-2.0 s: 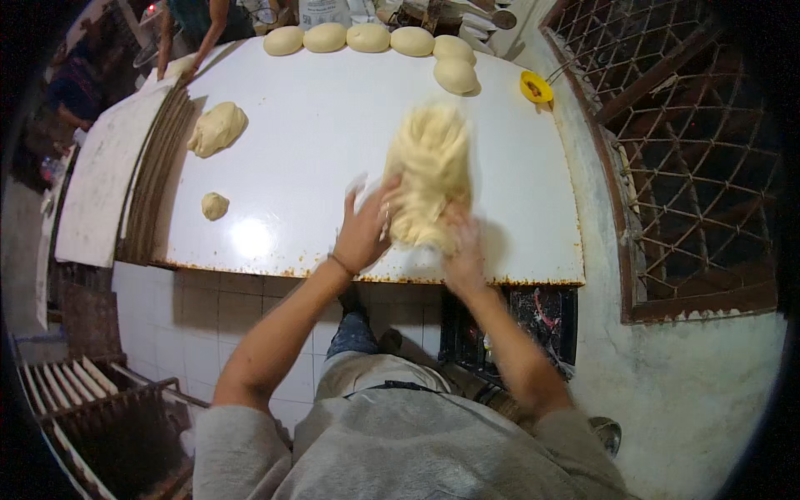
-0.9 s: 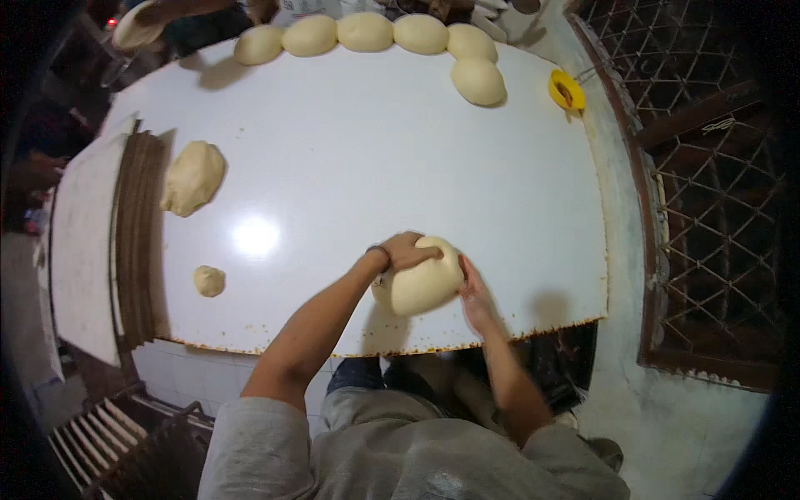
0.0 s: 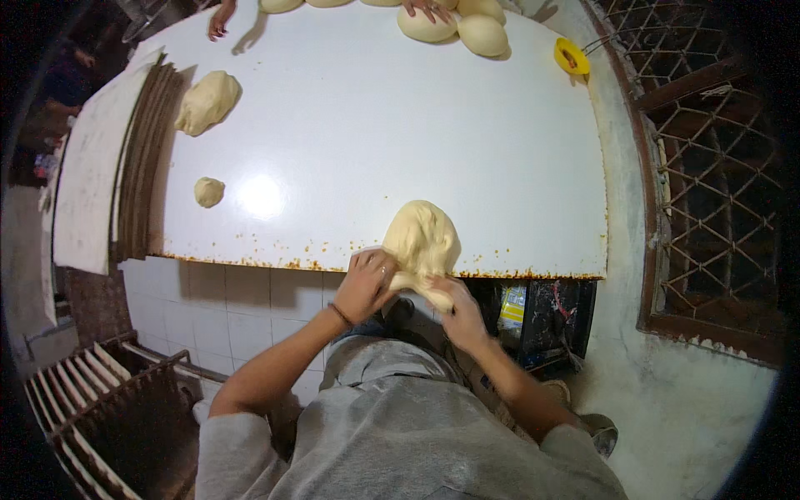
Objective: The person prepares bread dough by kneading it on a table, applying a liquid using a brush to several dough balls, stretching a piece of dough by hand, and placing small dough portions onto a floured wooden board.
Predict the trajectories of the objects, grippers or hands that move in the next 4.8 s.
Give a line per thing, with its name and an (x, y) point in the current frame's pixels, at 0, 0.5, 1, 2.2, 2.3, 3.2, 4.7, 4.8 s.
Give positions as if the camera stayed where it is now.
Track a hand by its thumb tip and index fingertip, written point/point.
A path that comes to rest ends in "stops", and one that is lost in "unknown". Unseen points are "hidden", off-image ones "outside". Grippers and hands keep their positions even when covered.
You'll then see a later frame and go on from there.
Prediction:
large kneaded dough ball: (421, 250) (435, 177) (439, 147) (425, 143) (425, 143) (404, 200) (371, 7) (371, 7)
small lump of dough: (209, 191) (209, 191) (209, 191) (209, 191) (209, 191) (209, 191) (154, 141) (179, 152)
left hand: (394, 286)/(394, 260) (402, 129)/(402, 132) (391, 103)/(396, 109) (365, 125)/(361, 126) (384, 92)/(395, 103) (362, 158)/(368, 159) (162, 165)/(152, 157) (188, 180)/(173, 171)
right hand: (427, 299)/(427, 278) (487, 166)/(476, 160) (500, 126)/(476, 124) (475, 84)/(468, 84) (480, 94)/(460, 99) (416, 160)/(410, 156) (477, 135)/(476, 135) (506, 163)/(506, 164)

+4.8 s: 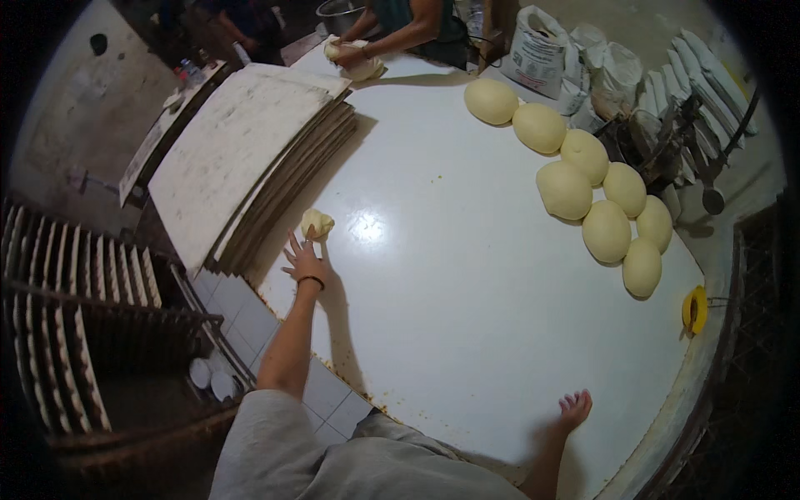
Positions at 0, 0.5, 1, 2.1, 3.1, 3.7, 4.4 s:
brush with orange handle: (694, 316) (694, 316) (702, 300) (647, 189) (651, 191) (641, 163) (590, 139)
left hand: (311, 255)/(300, 235) (554, 328)/(548, 307) (545, 320)/(538, 304) (498, 299)/(482, 292) (501, 285)/(490, 267) (511, 286)/(498, 269) (514, 286)/(499, 271)
right hand: (578, 393)/(578, 389) (644, 380)/(655, 370) (696, 300)/(698, 299) (646, 192)/(649, 188) (639, 185)/(640, 188) (636, 160)/(640, 160) (586, 140)/(588, 136)

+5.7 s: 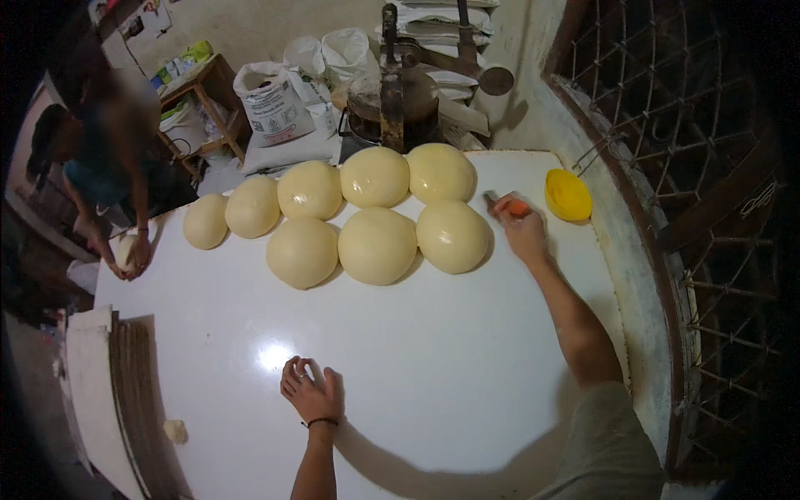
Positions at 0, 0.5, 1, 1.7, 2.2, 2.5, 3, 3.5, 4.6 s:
brush with orange handle: (508, 206) (570, 188) (448, 172) (412, 178) (350, 234) (366, 233) (308, 224) (333, 223) (580, 196)
left hand: (323, 374)/(303, 365) (322, 372)/(306, 365) (294, 482)/(287, 485) (299, 476)/(286, 482) (232, 399)/(220, 397) (234, 400)/(223, 397) (237, 398)/(226, 395) (236, 397)/(225, 392) (281, 430)/(252, 422)
right hand: (502, 220)/(500, 219) (561, 194)/(562, 190) (437, 198)/(438, 196) (392, 206)/(395, 201) (346, 234)/(352, 230) (369, 235)/(373, 231) (301, 222)/(305, 219) (318, 236)/(319, 236) (577, 194)/(577, 192)

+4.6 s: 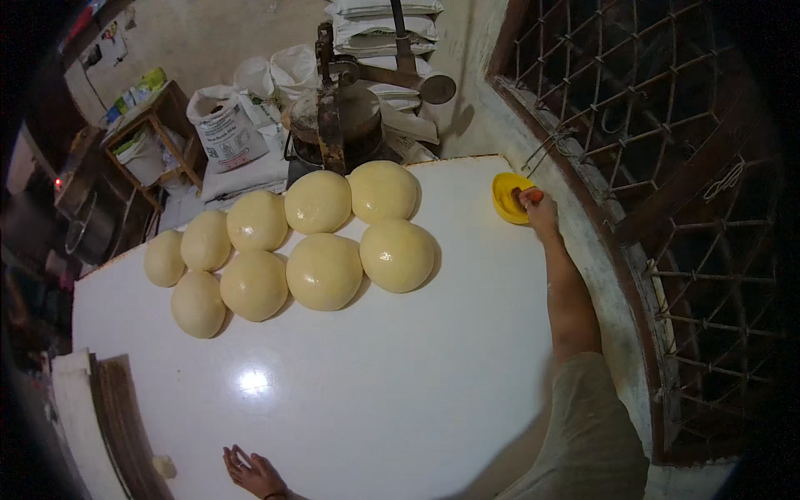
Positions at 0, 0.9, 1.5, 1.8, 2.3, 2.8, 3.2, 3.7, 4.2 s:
brush with orange handle: (528, 196) (182, 336) (178, 255) (178, 235) (183, 234) (193, 210) (199, 176) (186, 256) (147, 251)
left hand: (255, 456)/(226, 451) (244, 446)/(227, 436) (191, 424)/(183, 416) (198, 424)/(186, 414) (197, 425)/(185, 416) stops
right hand: (523, 194)/(524, 192) (190, 325)/(188, 320) (175, 276)/(176, 272) (179, 256)/(182, 251) (188, 231)/(187, 229) (182, 210)/(187, 205) (194, 190)/(199, 186) (192, 249)/(191, 249) (144, 251)/(145, 249)

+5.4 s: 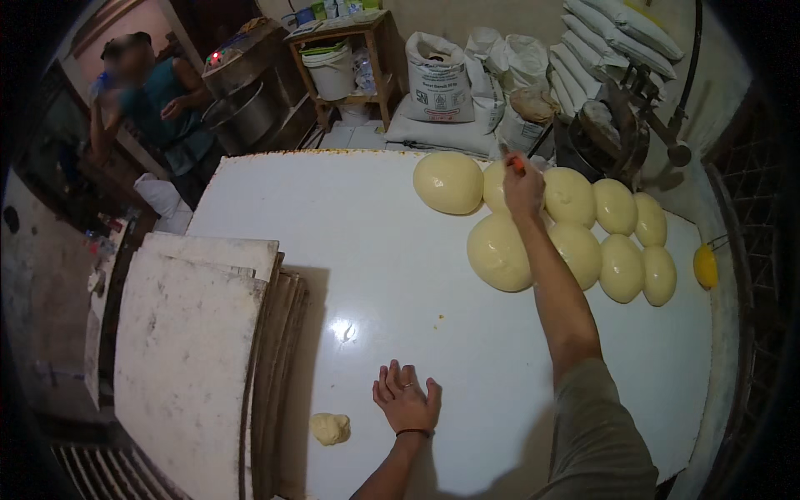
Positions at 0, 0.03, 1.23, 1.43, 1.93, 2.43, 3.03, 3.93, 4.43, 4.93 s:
small lump of dough: (331, 429) (331, 429) (331, 429) (331, 429) (331, 429) (331, 429) (331, 429) (331, 429) (342, 423) outside
brush with orange handle: (512, 161) (468, 189) (665, 266) (663, 263) (591, 173) (593, 166) (687, 212) (703, 272) stops
left hand: (425, 383)/(403, 370) (423, 384)/(401, 371) (428, 385)/(403, 373) (548, 392)/(525, 380) (563, 392)/(543, 383) (564, 389)/(546, 380) (551, 394)/(536, 384) (574, 389)/(561, 371) (353, 427)/(342, 416) outside
right hand: (477, 181)/(478, 179) (467, 190)/(467, 187) (662, 260)/(664, 258) (656, 262)/(657, 259) (576, 166)/(576, 165) (579, 174)/(577, 168) (682, 214)/(683, 215) (637, 443)/(646, 429) (604, 457)/(608, 445) outside

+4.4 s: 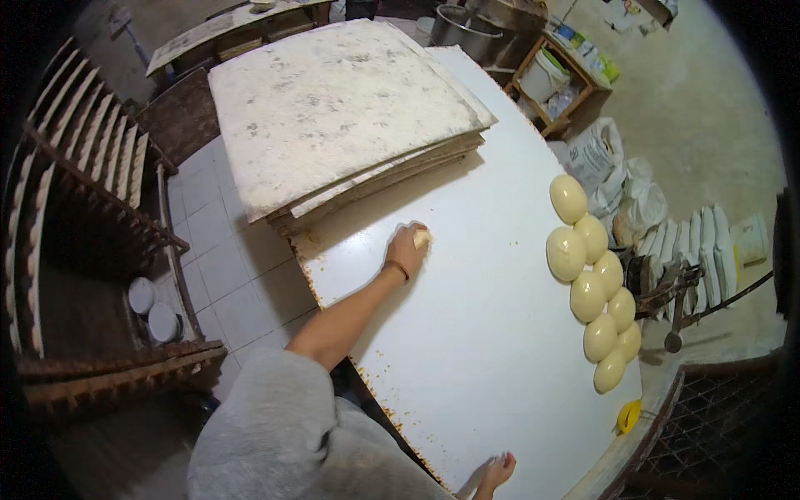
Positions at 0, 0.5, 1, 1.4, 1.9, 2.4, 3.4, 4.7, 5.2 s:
small lump of dough: (421, 237) (448, 422) (436, 450) (346, 391) (233, 335) (211, 380) (211, 400) (209, 295) (171, 384)
left hand: (420, 249)/(420, 236) (436, 393)/(463, 398) (428, 440)/(452, 419) (335, 380)/(355, 358) (225, 322)/(231, 317) (202, 367)/(207, 364) (203, 393)/(207, 384) (196, 274)/(209, 274) (152, 360)/(162, 366)
right hand: (491, 456)/(499, 451) (465, 429)/(478, 411) (436, 457)/(450, 448) (375, 394)/(378, 388) (443, 323)/(444, 317) (468, 178)/(474, 170) (367, 228)/(372, 211) (227, 289)/(211, 295) (428, 225)/(448, 212)

